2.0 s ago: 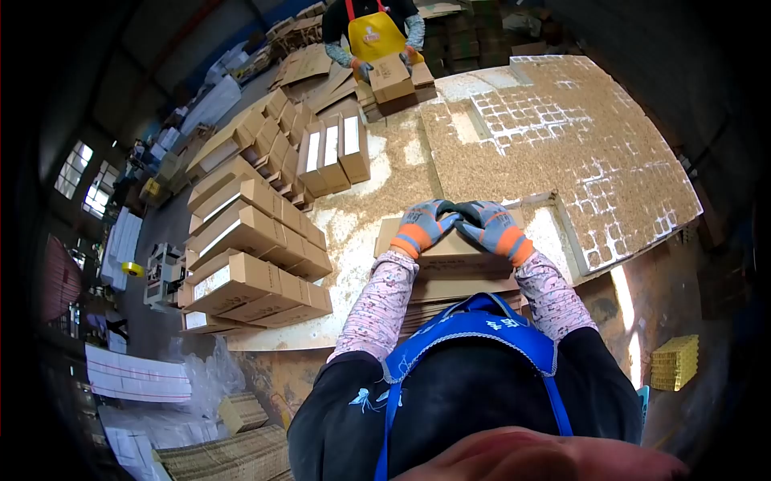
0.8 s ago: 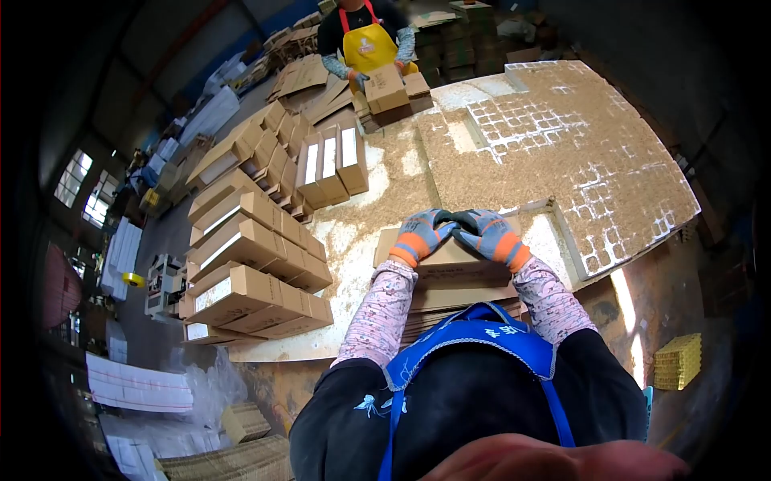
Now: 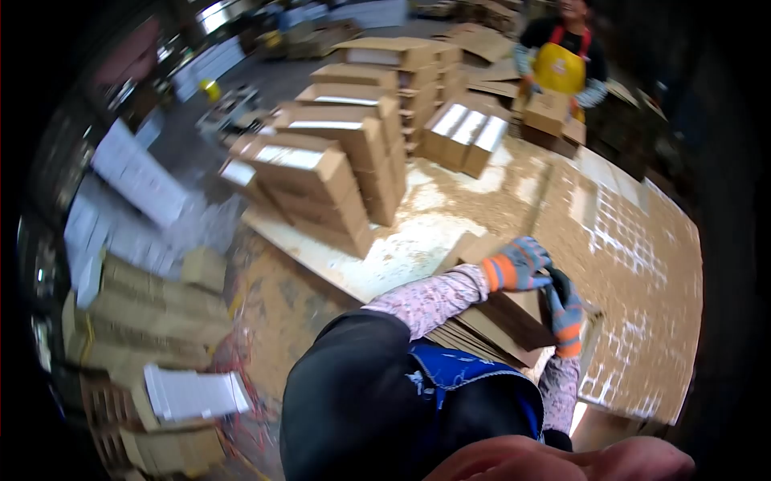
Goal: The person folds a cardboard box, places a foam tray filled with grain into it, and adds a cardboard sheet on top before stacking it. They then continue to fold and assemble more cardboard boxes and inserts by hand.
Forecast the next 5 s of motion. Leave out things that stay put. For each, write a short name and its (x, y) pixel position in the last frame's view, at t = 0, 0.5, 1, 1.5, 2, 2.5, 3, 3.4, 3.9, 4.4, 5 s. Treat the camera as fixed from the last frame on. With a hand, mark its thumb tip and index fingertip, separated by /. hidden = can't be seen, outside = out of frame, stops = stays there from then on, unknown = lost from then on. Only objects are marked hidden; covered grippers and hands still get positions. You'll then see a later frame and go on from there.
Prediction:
printed cardboard box: (518, 307) (510, 309) (509, 310) (561, 299) (529, 292) (512, 312) (508, 283) (505, 286) (494, 286) (498, 286) (514, 285)
grain-filled foam tray: (605, 358) (604, 359) (603, 360) (602, 360) (600, 362) (585, 373) (597, 356) (587, 304) (563, 299) (556, 300) (558, 287)
left hand: (547, 286)/(544, 264) (514, 317)/(540, 272) (514, 316)/(539, 271) (532, 293)/(551, 246) (509, 259)/(517, 268) (492, 290)/(504, 296) (482, 264)/(495, 270) (482, 267)/(496, 272) (470, 270)/(483, 277) (475, 274)/(486, 277) (486, 270)/(501, 274)
right hand: (551, 287)/(553, 273) (549, 289)/(550, 279) (567, 296)/(567, 284) (585, 398)/(594, 402) (570, 393)/(580, 392) (582, 391)/(588, 394) (581, 385)/(591, 375) (577, 338)/(592, 328) (558, 334)/(570, 322) (540, 341)/(564, 327) (538, 329)/(553, 310)

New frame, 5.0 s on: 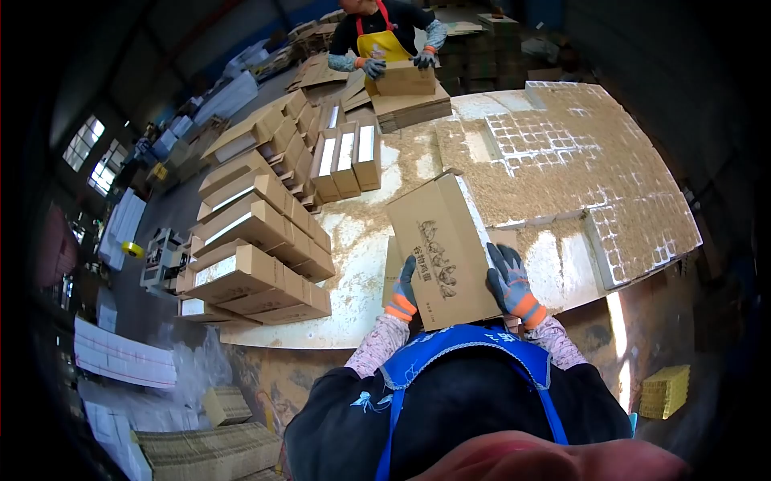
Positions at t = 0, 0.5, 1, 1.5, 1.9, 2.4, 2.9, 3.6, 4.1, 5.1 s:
printed cardboard box: (443, 253) (445, 249) (445, 250) (466, 274) (463, 281) (456, 270) (461, 265) (466, 269) stops
grain-filled foam tray: (477, 228) (459, 227) (456, 238) (462, 280) (469, 280) (456, 275) hidden hidden hidden hidden
left hand: (412, 258)/(431, 251) (417, 260)/(439, 253) (415, 257)/(440, 252) (433, 267)/(463, 268) (404, 290)/(431, 287) (396, 272)/(403, 265) (402, 272)/(406, 255) (447, 249)/(427, 254) stops
right hand: (489, 273)/(493, 248) (462, 295)/(463, 255) (459, 310)/(455, 266) (492, 248)/(484, 245) (495, 262)/(492, 263) (465, 297)/(468, 271) (486, 294)/(488, 274) (489, 296)/(494, 275) (486, 298)/(492, 275) (510, 291)/(504, 287)

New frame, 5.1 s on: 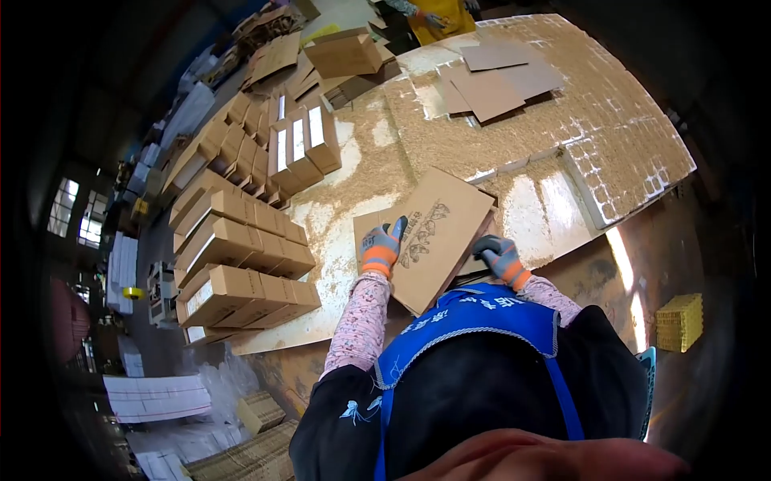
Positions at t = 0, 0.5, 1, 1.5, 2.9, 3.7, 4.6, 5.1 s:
printed cardboard box: (438, 238) (439, 236) (438, 237) (435, 239) (432, 239) (433, 237) (414, 220) (397, 239)
grain-filled foam tray: hidden hidden hidden hidden hidden hidden (397, 165) (348, 205)
cardboard sheet: (487, 94) (487, 94) (497, 101) (532, 195) (463, 271) (480, 226) (406, 211) (396, 237)
left hand: (405, 222)/(387, 227) (403, 218)/(388, 225) (400, 223)/(385, 229) (404, 221)/(385, 231) (403, 218)/(386, 224) (399, 218)/(385, 230) (405, 250)/(409, 236) (398, 262)/(413, 248)
right hand: (485, 255)/(477, 251) (509, 135)/(518, 126) (523, 117)/(524, 114) (551, 221)/(547, 221) (457, 281)/(447, 285) (447, 260)/(454, 246) (401, 229)/(424, 196) (399, 236)/(390, 221)

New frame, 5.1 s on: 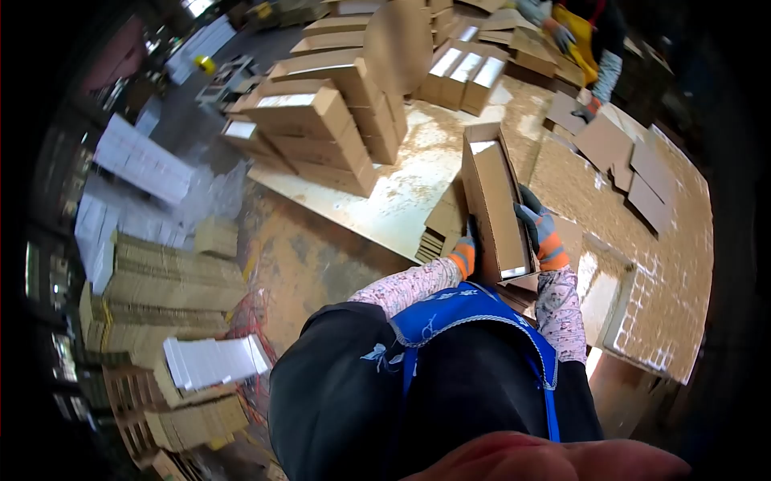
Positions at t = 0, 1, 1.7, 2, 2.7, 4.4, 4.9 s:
printed cardboard box: (494, 207) (519, 215) (519, 213) (522, 213) (513, 207) (458, 115) (450, 127)
grain-filled foam tray: (484, 148) (531, 204) hidden hidden hidden hidden hidden
cardboard sheet: (498, 204) (524, 209) (523, 208) (526, 210) (517, 202) (456, 108) (452, 117)
left hand: (468, 223)/(486, 225) (491, 152)/(468, 126) (512, 185)/(522, 144) (516, 172)/(537, 156) (505, 160)/(518, 156) (421, 105)/(425, 100) (418, 114)/(421, 112)
right hand: (516, 206)/(514, 189) (536, 212)/(530, 201) (543, 265)/(552, 256) (531, 270)/(541, 258) (541, 276)/(547, 273) (497, 141)/(498, 125) (486, 124)/(504, 142)

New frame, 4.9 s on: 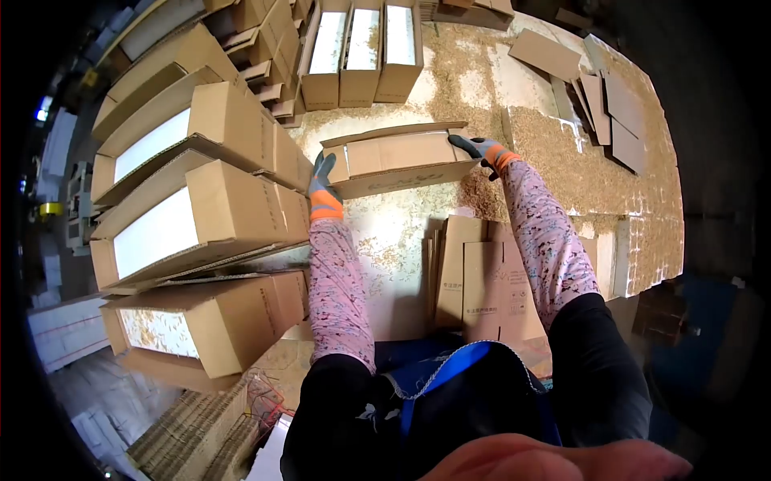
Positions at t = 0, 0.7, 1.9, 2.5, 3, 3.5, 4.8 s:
cardboard sheet: (398, 152) (393, 134) stops
printed cardboard box: (494, 283) (559, 302) (613, 373) (614, 352) (623, 360) (612, 344) (524, 281)
grain-filled foam tray: (530, 144) (530, 144) (530, 144) (530, 144) (530, 144) (530, 144) (513, 161)
left hand: (331, 157)/(330, 145) (489, 340)/(465, 317) (559, 374)/(528, 361) (570, 313)/(579, 270) (550, 354)/(540, 336) (560, 281)/(561, 241) (458, 316)/(446, 295)
right hand: (452, 139)/(470, 142) (579, 321)/(593, 300) (635, 315)/(680, 286) (632, 330)/(627, 317) (624, 326)/(631, 312) (631, 338)/(627, 320) (519, 215)/(521, 177)

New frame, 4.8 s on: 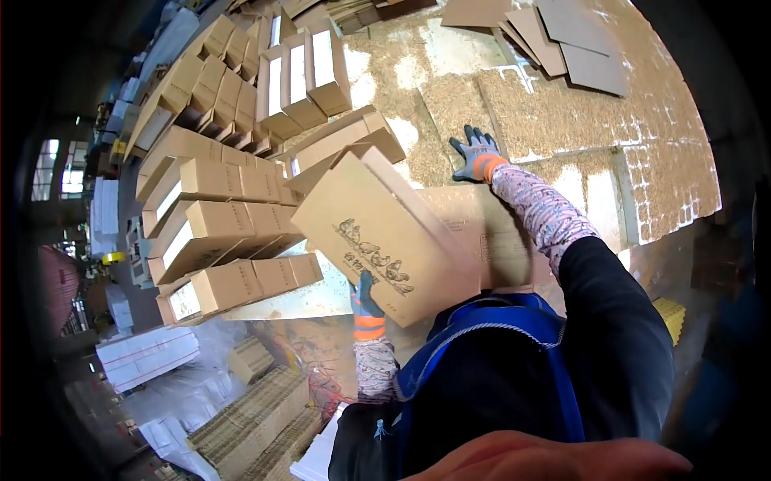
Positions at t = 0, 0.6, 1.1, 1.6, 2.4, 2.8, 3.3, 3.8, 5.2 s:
printed cardboard box: (385, 234) (406, 224) (407, 222) (446, 209) (493, 205) (478, 218) (484, 221) (485, 227) (523, 264)
grain-filled foam tray: (455, 125) (455, 125) (457, 118) (526, 148) (534, 184) (510, 199) hidden hidden (529, 273)
cardboard sheet: (594, 70) (594, 70) (594, 70) (594, 70) (594, 70) (593, 70) (583, 133) (559, 203) (499, 261)
left hand: (367, 274)/(364, 258) (378, 254)/(388, 243) (378, 249)/(394, 238) (417, 231)/(423, 215) (454, 218)/(472, 204) (445, 240)/(458, 228) (454, 242)/(459, 229) (457, 245)/(461, 231) (477, 287)/(501, 269)
right hand: (456, 175)/(453, 139) (459, 131)/(469, 134) (471, 112)/(481, 100) (547, 176)/(548, 155) (565, 177)/(553, 159) (590, 96)/(587, 90) (621, 140)/(626, 113) (581, 192)/(579, 161) (564, 184)/(559, 157)

